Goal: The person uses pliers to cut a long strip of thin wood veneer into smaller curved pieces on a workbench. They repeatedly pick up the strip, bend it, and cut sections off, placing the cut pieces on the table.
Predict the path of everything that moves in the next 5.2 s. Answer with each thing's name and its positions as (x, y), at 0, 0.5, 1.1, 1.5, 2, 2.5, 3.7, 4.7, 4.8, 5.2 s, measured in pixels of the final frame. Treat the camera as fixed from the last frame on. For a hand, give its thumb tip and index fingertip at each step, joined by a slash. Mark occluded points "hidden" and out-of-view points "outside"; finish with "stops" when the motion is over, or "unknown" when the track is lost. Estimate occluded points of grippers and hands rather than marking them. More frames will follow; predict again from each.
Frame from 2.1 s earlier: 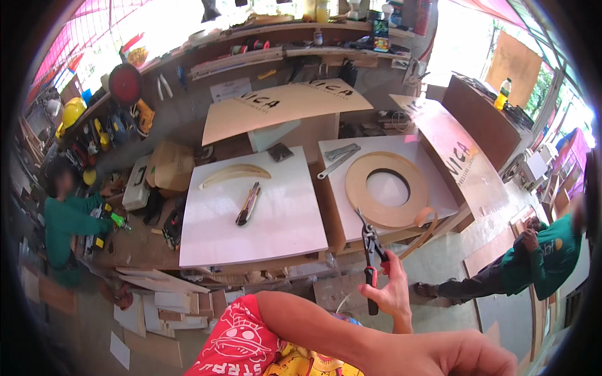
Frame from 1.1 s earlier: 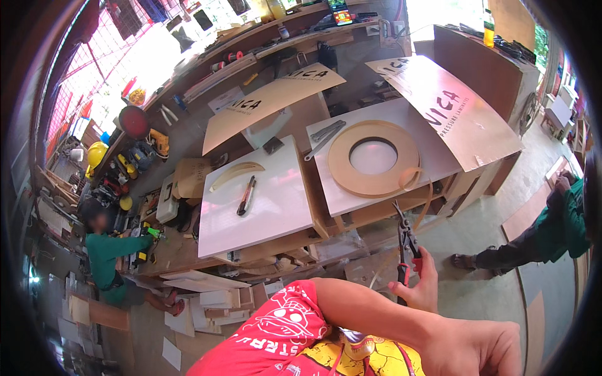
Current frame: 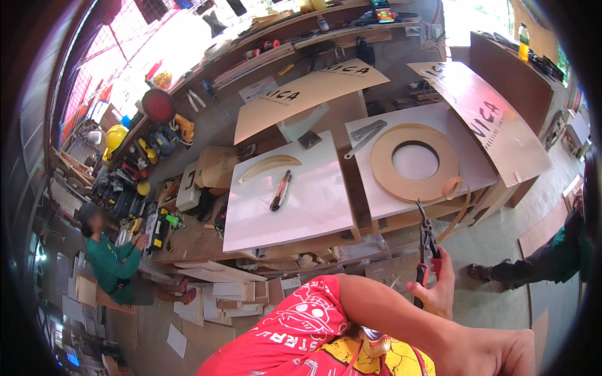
red-handled cutting pliers: (427, 242) (414, 228) (384, 221) (408, 152) (405, 154) (408, 153) stops
right hand: (409, 286)/(438, 249) (402, 269)/(424, 230) (377, 263)/(400, 222) (399, 184)/(419, 150) (404, 179)/(422, 152) (410, 179)/(425, 150) (412, 178)/(425, 150) (414, 176)/(427, 150) stops

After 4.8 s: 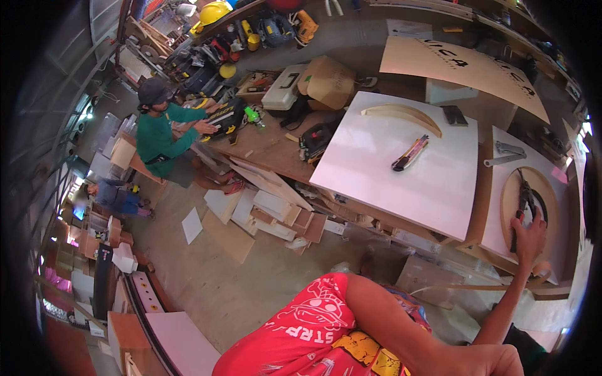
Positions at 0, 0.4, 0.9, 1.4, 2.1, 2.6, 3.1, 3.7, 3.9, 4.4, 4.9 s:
red-handled cutting pliers: (525, 196) (526, 196) (524, 194) (525, 196) (525, 196) (524, 196) (526, 195) (532, 208) (524, 198) stops
long thin wood veneer strip: (484, 288) (484, 288) (484, 288) (484, 288) (484, 288) (484, 288) (484, 288) (484, 288) (484, 288) (488, 276) (516, 292)
right hand: (518, 221)/(538, 207) (519, 222)/(538, 207) (516, 219)/(537, 204) (515, 220)/(537, 207) (516, 220)/(538, 206) (516, 221)/(538, 206) (516, 221)/(539, 207) (523, 224)/(540, 213) (480, 285)/(486, 286) (491, 288)/(501, 284) (515, 318)/(522, 307)

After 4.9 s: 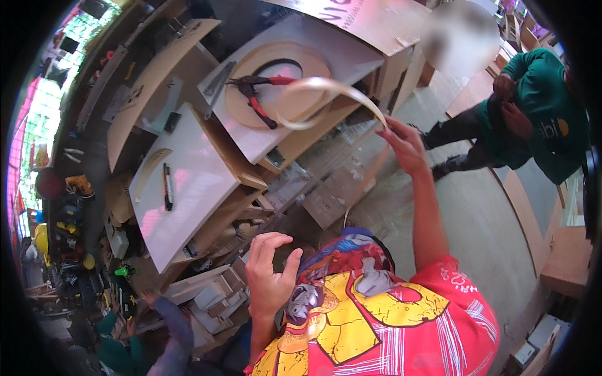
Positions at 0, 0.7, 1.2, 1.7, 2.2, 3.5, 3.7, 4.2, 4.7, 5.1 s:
long thin wood veneer strip: (378, 115) (394, 205) (389, 248) (381, 204) (313, 223) (311, 226) (305, 221) (305, 194) (354, 217) (395, 179)
left hand: (299, 253)/(290, 244) (382, 219)/(371, 208) (270, 238)/(269, 232) (369, 232)/(344, 196) (191, 270)/(195, 280) (228, 260)/(222, 240) (305, 234)/(284, 191) (159, 239)/(171, 254) (246, 219)/(231, 198) (391, 212)/(384, 222)
right hand: (385, 133)/(379, 119) (403, 215)/(403, 203) (459, 162)/(459, 177) (358, 208)/(371, 206) (423, 136)/(427, 147) (363, 187)/(367, 180) (310, 210)/(309, 202) (440, 140)/(442, 152) (390, 180)/(398, 180) (418, 159)/(432, 143)

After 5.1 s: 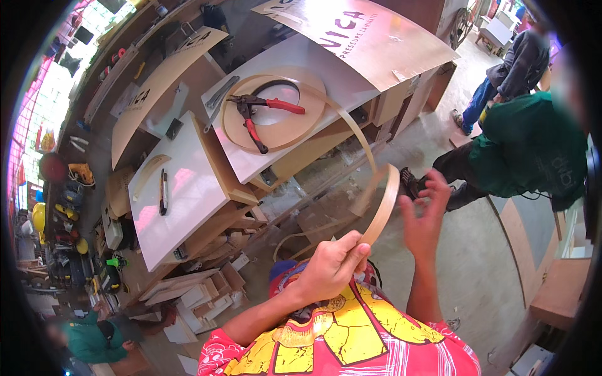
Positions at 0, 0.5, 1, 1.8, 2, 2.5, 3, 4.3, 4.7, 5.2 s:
long thin wood veneer strip: (384, 209) (378, 212) (345, 117) (347, 122) (345, 126) (351, 124) (351, 123) (352, 116) (351, 119) (338, 128)
left hand: (368, 247)/(362, 255) (339, 267)/(340, 260) (102, 189)/(362, 342) (144, 180)/(161, 202) (167, 182)/(201, 198) (117, 199)/(137, 209) (129, 221)/(138, 215) (211, 209)/(234, 207) (160, 138)/(164, 131) (189, 154)/(198, 143)
right hand: (404, 197)/(420, 181) (389, 142)/(377, 153) (333, 101)/(327, 92) (332, 84)/(325, 77) (331, 84)/(324, 77) (334, 81)/(327, 74) (335, 81)/(327, 74) (335, 82)/(328, 72) (334, 80)/(322, 74) (322, 78)/(310, 67)

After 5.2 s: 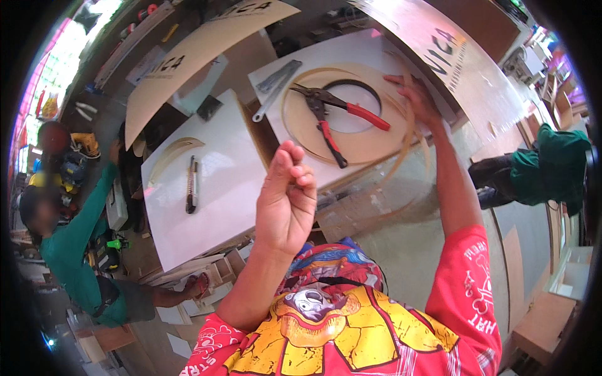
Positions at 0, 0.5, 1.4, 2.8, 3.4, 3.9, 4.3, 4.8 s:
long thin wood veneer strip: (406, 146) (395, 154) (372, 166) (390, 158) (406, 148) (404, 155) (410, 154) (407, 158)
left hand: (270, 157)/(285, 145) (296, 189)/(305, 165) (320, 177)/(310, 151) (310, 208)/(269, 189) (314, 227)/(295, 210) (282, 235)/(269, 226) (309, 218)/(291, 200) (332, 243)/(329, 230)
right hand: (403, 90)/(390, 72) (397, 88)/(389, 62) (381, 84)/(376, 57) (392, 83)/(383, 63) (403, 82)/(391, 66) (410, 82)/(397, 67) stops

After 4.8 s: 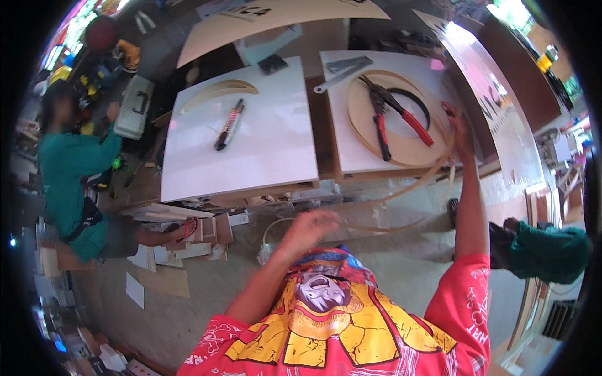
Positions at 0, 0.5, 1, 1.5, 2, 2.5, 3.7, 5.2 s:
left hand: (335, 227)/(336, 215) (495, 307)/(524, 242) outside unknown

